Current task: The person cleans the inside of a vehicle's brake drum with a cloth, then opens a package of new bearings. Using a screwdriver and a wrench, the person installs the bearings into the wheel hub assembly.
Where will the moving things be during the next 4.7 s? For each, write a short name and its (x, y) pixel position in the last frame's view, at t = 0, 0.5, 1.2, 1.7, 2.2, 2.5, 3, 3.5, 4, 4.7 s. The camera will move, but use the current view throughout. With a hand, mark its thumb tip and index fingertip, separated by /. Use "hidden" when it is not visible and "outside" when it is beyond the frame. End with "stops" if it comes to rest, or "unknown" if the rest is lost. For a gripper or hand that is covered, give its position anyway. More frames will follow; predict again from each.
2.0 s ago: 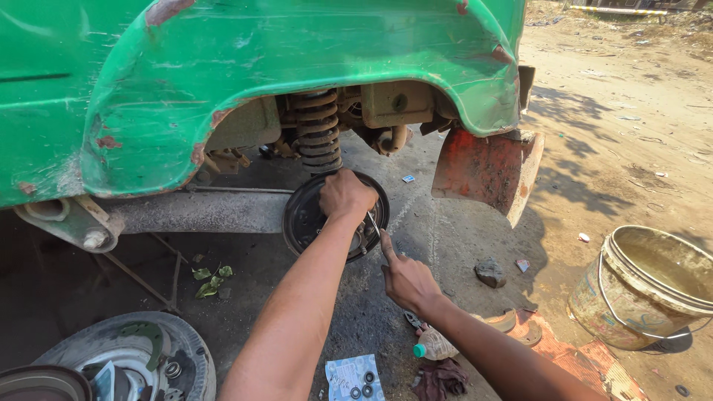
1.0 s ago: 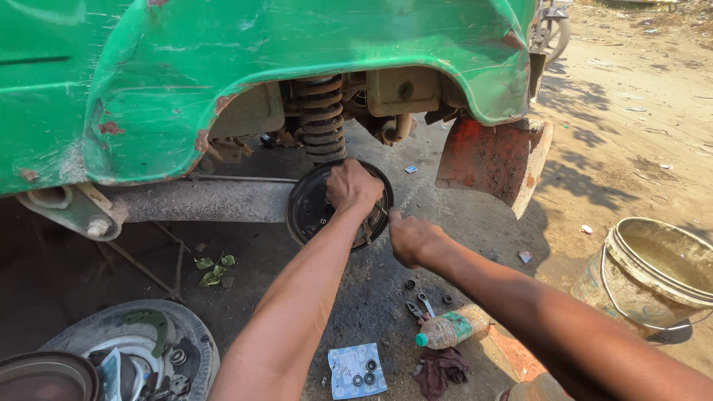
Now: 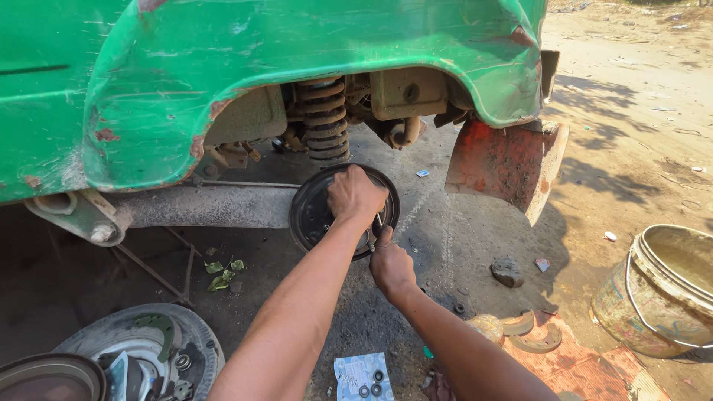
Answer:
green-handled screwdriver: (382, 227) (407, 250) (380, 227) (403, 251) (379, 226) (406, 245) (381, 230) (397, 253) (399, 242) (419, 244)
left hand: (380, 191)/(358, 182) (376, 195)/(362, 185) (376, 194)/(360, 184) (375, 187)/(361, 180) (373, 188)/(359, 181) (376, 193)/(359, 181) (373, 188)/(359, 180) (380, 197)/(374, 182) (373, 207)/(381, 194) (369, 212)/(375, 199)
right hand: (380, 244)/(391, 232) (402, 251)/(406, 231) (383, 243)/(392, 232) (400, 256)/(401, 231) (381, 250)/(391, 229) (397, 251)/(401, 230) (381, 244)/(389, 231) (393, 248)/(402, 234) (395, 241)/(401, 237) (410, 242)/(411, 239)

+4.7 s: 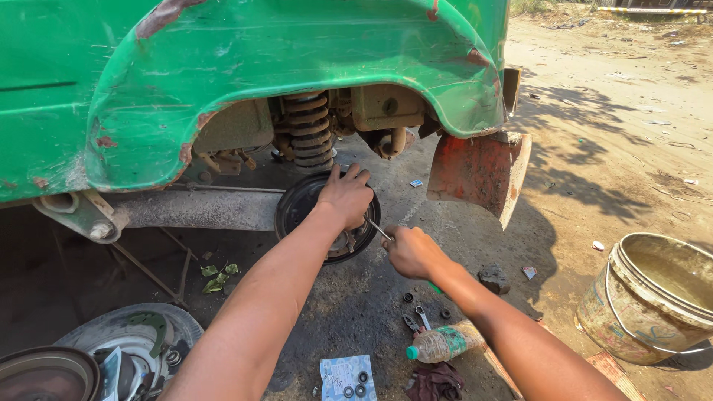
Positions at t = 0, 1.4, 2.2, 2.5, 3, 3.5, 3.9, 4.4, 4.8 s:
green-handled screwdriver: (396, 245) (424, 235) (411, 229) (410, 226) (414, 221) (424, 233) (401, 211) (417, 263) (386, 323)
small metal piston: hidden (387, 235) (353, 218) (349, 216) (400, 220) (378, 232) (376, 232) hidden hidden
left hand: (351, 215)/(358, 204) (390, 220)/(400, 229) (341, 185)/(362, 220) (349, 185)/(356, 215) (419, 222)/(416, 235) (401, 241)/(392, 244) (392, 246)/(383, 237) (392, 302)/(375, 310) (352, 344)/(344, 347)
right hand: (387, 243)/(389, 241) (413, 236)/(413, 234) (404, 212)/(396, 229) (403, 205)/(400, 227) (410, 199)/(402, 209) (420, 212)/(412, 220) (406, 196)/(400, 204) (404, 246)/(406, 259) (393, 334)/(392, 329)

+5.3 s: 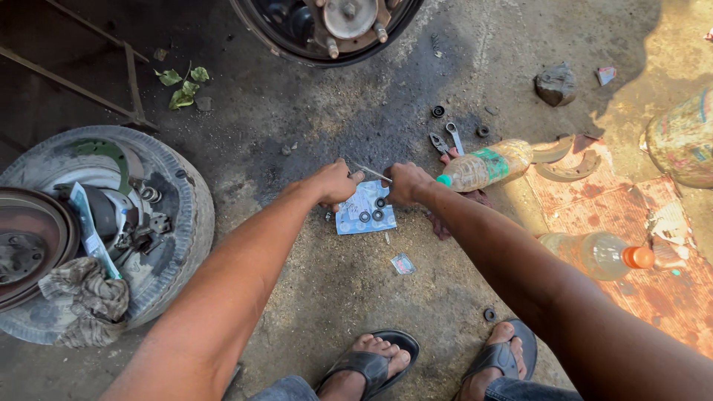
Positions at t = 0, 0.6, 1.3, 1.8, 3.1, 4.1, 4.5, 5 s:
green-handled screwdriver: (389, 180) (367, 181) (430, 108) (497, 58) (425, 103) (408, 132) (412, 130) (401, 133)
small metal piston: hidden hidden (374, 104) (422, 46) (328, 116) (362, 141) (353, 135) (338, 137)
small black rubber seal ring: (380, 203) (391, 168) (405, 125) (458, 90) (378, 135) hidden hidden hidden
left hand: (363, 177)/(340, 174) (337, 172)/(324, 170) (397, 120)/(386, 115) (438, 87)/(421, 74) (373, 135)/(346, 133) (371, 169)/(363, 159) (370, 163)/(361, 155) (369, 164)/(356, 156)
right hand: (389, 200)/(387, 186) (372, 199)/(380, 192) (403, 125)/(406, 120) (448, 95)/(453, 79) (391, 138)/(390, 124) (387, 156)/(385, 149) (387, 150)/(386, 145) (380, 155)/(381, 147)

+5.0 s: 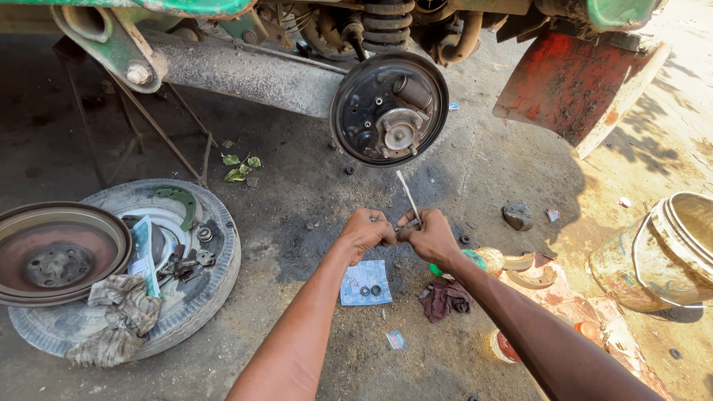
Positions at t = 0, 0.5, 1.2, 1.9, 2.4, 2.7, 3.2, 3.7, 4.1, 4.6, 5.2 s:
small metal piston: (374, 218) (379, 215) (385, 218) (374, 222) (377, 222) (377, 221) (382, 222) (385, 241) (383, 232) (381, 220) (383, 220)
small black rubber seal ring: hidden hidden hidden (405, 223) (403, 220) (396, 218) (392, 216) (393, 224) (386, 227) (382, 217) (383, 217)
left hand: (394, 240)/(385, 233) (394, 234)/(389, 233) (399, 231)/(391, 229) (387, 220)/(387, 228) (391, 225)/(388, 224) (392, 224)/(384, 225) (394, 227)/(389, 229) (396, 234)/(390, 239) (385, 216)/(388, 236) stops
right hand: (403, 235)/(404, 229) (394, 231)/(395, 228) (411, 229)/(409, 223) (407, 225)/(409, 219) (408, 220)/(406, 213) (401, 221)/(398, 214) (397, 218)/(400, 213) (396, 225)/(399, 219) (393, 222)/(396, 217) (389, 220)/(387, 213) (390, 221)/(390, 214)

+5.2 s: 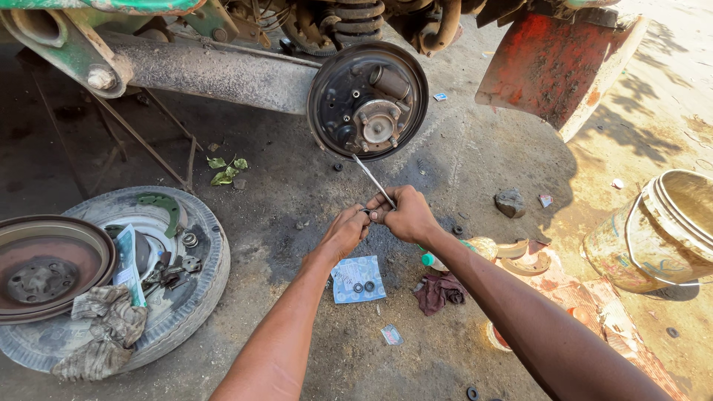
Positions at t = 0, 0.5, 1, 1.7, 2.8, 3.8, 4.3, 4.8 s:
green-handled screwdriver: (393, 205) (393, 219) (395, 225) (394, 229) (414, 221) (422, 215) (434, 209) (445, 202)
small metal piston: (367, 214) (337, 203) (343, 208) (354, 200) (355, 215) (360, 236) (372, 230) (380, 214)
small black rubber seal ring: (367, 212) (338, 202) (344, 206) (355, 198) hidden (365, 236) (376, 229) (385, 213)
left hand: (366, 214)/(367, 223) (337, 204)/(331, 207) (346, 213)/(339, 210) (356, 202)/(347, 195) (357, 216)/(349, 220) (363, 226)/(364, 241) (371, 215)/(373, 237) (378, 203)/(377, 215)
right hand: (374, 215)/(373, 208) (376, 214)/(380, 218) (376, 221)/(380, 220) (378, 220)/(377, 233) (391, 221)/(396, 219) (394, 227)/(409, 225) (406, 221)/(416, 218) (434, 211)/(449, 211)

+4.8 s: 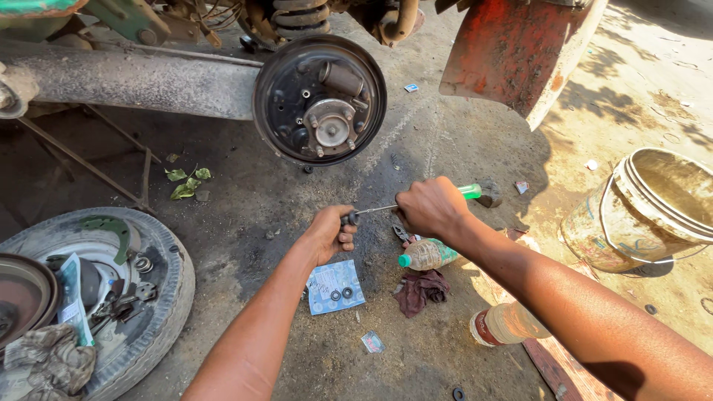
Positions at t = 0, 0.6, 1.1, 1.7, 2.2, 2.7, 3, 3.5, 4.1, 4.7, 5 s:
green-handled screwdriver: (414, 203) (399, 193) (366, 257) (351, 272) (359, 272) (357, 243) (347, 272) (347, 264) (329, 227) (337, 230) (362, 212)
small metal piston: (349, 219) (379, 202) hidden hidden (347, 274) (343, 270) stops
small black rubber seal ring: (353, 218) (387, 200) hidden hidden (347, 273) (343, 269) stops
small black rubber seal ring: (335, 295) (335, 295) (335, 295) (335, 295) (335, 295) (335, 295) (335, 295) (344, 271) (321, 234) (328, 235) (352, 221)
left hand: (346, 207)/(346, 220) (356, 204)/(356, 210) (283, 235)/(288, 232) (289, 241)/(292, 239) (286, 244)/(290, 243) (274, 247)/(273, 244) (278, 250)/(282, 246) (273, 247)/(276, 244) (176, 262)/(177, 244) (173, 252)/(183, 250) (271, 221)/(278, 222)
right hand: (403, 213)/(420, 212) (375, 221)/(371, 198) (362, 269)/(360, 260) (346, 284)/(344, 272) (354, 282)/(348, 271) (346, 259)/(348, 245) (346, 282)/(337, 275) (340, 283)/(345, 275) (319, 243)/(321, 235) (326, 245)/(327, 237) (355, 222)/(353, 222)

